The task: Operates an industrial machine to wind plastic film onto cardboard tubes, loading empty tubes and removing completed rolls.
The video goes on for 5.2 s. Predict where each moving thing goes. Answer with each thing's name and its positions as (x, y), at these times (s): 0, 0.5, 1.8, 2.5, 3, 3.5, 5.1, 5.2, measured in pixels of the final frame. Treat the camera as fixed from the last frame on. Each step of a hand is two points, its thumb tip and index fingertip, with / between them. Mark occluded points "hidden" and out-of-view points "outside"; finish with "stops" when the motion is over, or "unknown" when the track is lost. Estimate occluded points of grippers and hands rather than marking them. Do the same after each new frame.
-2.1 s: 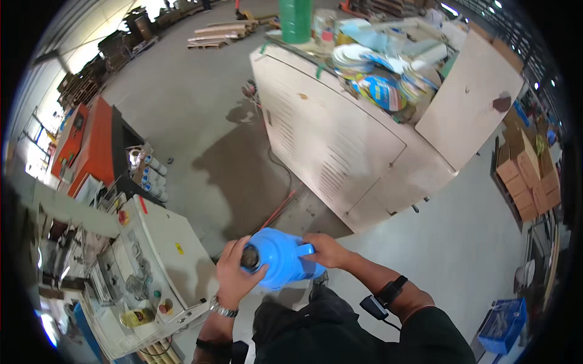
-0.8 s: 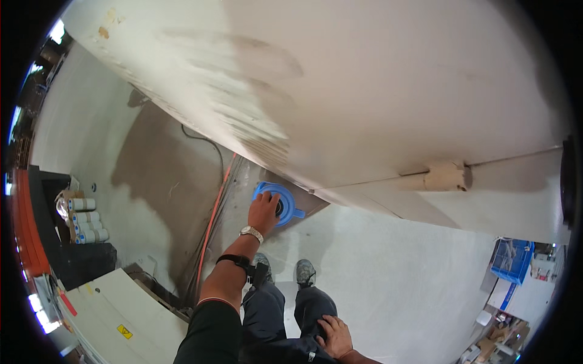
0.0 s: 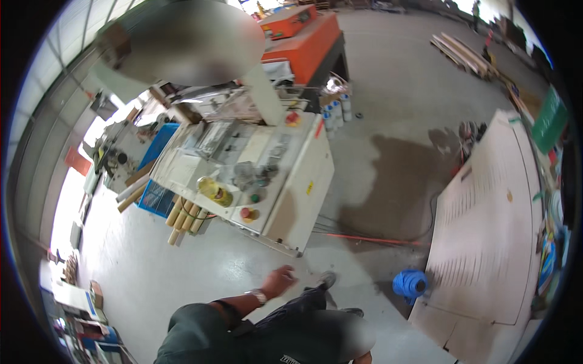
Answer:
left hand: (297, 281)/(293, 271) (231, 201)/(209, 185) unknown
right hand: (355, 348)/(362, 344) (353, 352)/(358, 351) outside outside unknown

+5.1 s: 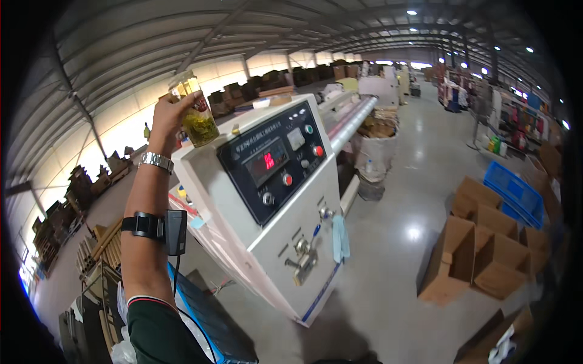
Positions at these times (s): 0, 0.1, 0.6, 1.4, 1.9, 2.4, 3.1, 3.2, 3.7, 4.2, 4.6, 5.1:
clear bottle of yellow-green tea: (194, 111) (200, 103) (209, 107) stops
left hand: (193, 93)/(188, 101) (201, 88)/(194, 97) (211, 97)/(197, 106) (200, 169)/(182, 174) (337, 237)/(339, 242) (314, 240)/(306, 240) (275, 302)/(272, 309) (279, 301)/(273, 310) (353, 177)/(342, 165) (342, 148)/(332, 137) (344, 148)/(331, 144) (335, 141)/(325, 142)
right hand: outside outside (438, 260)/(436, 259) (408, 244)/(407, 245) (377, 171)/(373, 171) (362, 205)/(351, 205) (338, 215)/(334, 215) (339, 213)/(335, 213) (374, 168)/(368, 169) (368, 129)/(364, 128) (330, 108)/(330, 111) (326, 112)/(328, 113)

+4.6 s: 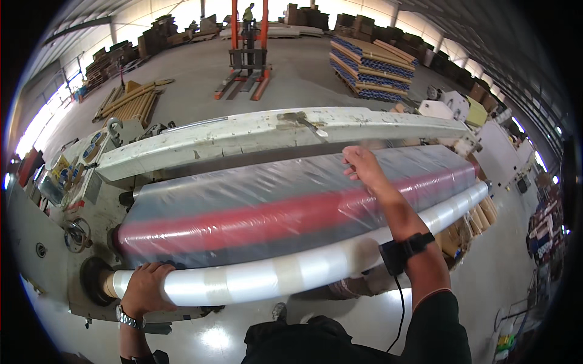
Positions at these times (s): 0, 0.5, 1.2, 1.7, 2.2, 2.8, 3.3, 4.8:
long white roll of plastic film: (305, 271) (250, 282) (215, 293) (215, 293) (371, 260) (379, 254) (313, 269) (472, 198)
thin metal knife: (316, 130) (319, 143) hidden hidden hidden hidden (346, 128) hidden
left hand: (174, 309)/(172, 272) (164, 284)/(153, 262) (122, 261)/(120, 257) (128, 257)/(126, 254) (161, 288)/(164, 281) (188, 291)/(191, 281) (144, 294)/(148, 281) (343, 251)/(320, 240)
right hand: (346, 151)/(345, 155) (331, 149)/(334, 158) (139, 262)/(139, 260) (223, 261)/(224, 259) (425, 212)/(424, 212) (489, 173)/(488, 171) (359, 132)/(354, 131) (461, 209)/(467, 189)

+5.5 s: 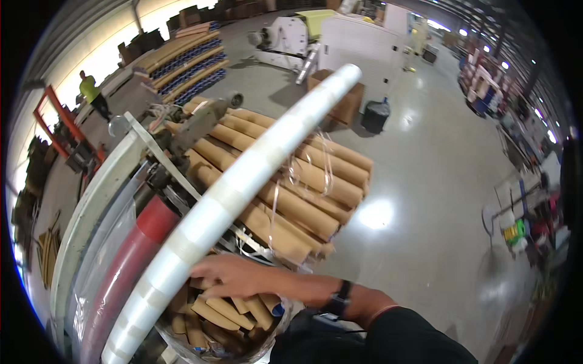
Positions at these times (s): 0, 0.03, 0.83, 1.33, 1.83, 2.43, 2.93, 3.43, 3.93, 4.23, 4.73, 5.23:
long white roll of plastic film: (228, 198) (233, 199) (343, 105) (409, 91) (516, 153) (492, 350) outside outside hidden hidden hidden hidden
left hand: (109, 362)/(105, 357) (110, 363)/(106, 358) (237, 199)/(228, 188) (372, 97)/(358, 92) (513, 153)/(504, 137) (461, 288)/(467, 273) (483, 293)/(480, 283) outside (489, 354)/(493, 349) unknown
right hand: (211, 299)/(195, 275) (227, 276)/(212, 259) (383, 86)/(370, 84) (422, 134)/(426, 108) (474, 205)/(485, 195) (491, 348)/(489, 342) outside unknown

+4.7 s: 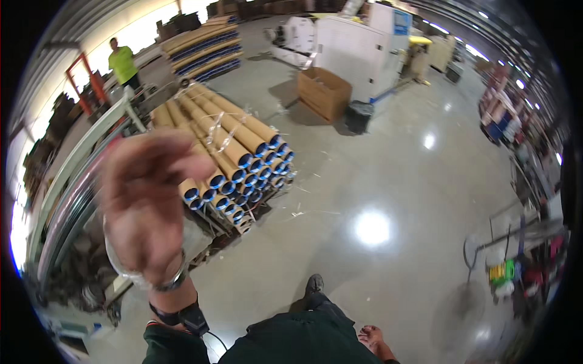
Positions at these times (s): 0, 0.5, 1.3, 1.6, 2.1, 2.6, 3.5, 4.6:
long cardboard tube: hidden (169, 156) (177, 183) (186, 204) (192, 197) (188, 152) (190, 129) (180, 128)
left hand: (152, 200)/(156, 135) (192, 202)/(178, 204) (209, 243)/(197, 252) (223, 281)/(215, 293) (263, 320)/(259, 333) (182, 273)/(175, 279) (123, 185)/(109, 189) (129, 143)/(131, 149)
right hand: (364, 329)/(364, 327) (360, 222)/(361, 220) (198, 168)/(197, 180) (175, 170)/(173, 182) (182, 162)/(181, 172) (191, 150)/(189, 156) (268, 69)/(257, 73) (273, 68)/(277, 64)

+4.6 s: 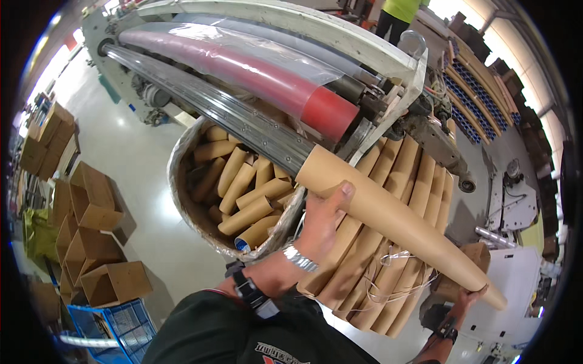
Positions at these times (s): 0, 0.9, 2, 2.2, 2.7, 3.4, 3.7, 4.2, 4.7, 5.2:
long cardboard tube: (401, 223) (278, 154) (278, 163) (260, 154) (216, 125) (153, 67) (137, 62) (130, 58) (127, 62) (127, 62)
short cardboard tube: hidden (237, 186) (407, 288) (412, 285) (290, 145) (125, 60) (98, 46) (95, 33) stops
left hand: (352, 188)/(344, 177) (223, 239)/(233, 210) (180, 81)/(193, 80) (174, 79)/(183, 79) (145, 57)/(151, 59) (132, 50)/(133, 57) (114, 82)/(115, 83) (90, 67)/(85, 66) (89, 66)/(90, 66) (88, 61)/(90, 59)
right hand: (480, 288)/(485, 285) (251, 250)/(249, 217) (400, 312)/(425, 288) (405, 306)/(428, 283) (322, 199)/(333, 159) (171, 97)/(179, 64) (141, 77)/(151, 54) (123, 57)/(130, 46) (140, 40)/(148, 32) (141, 39)/(150, 32)

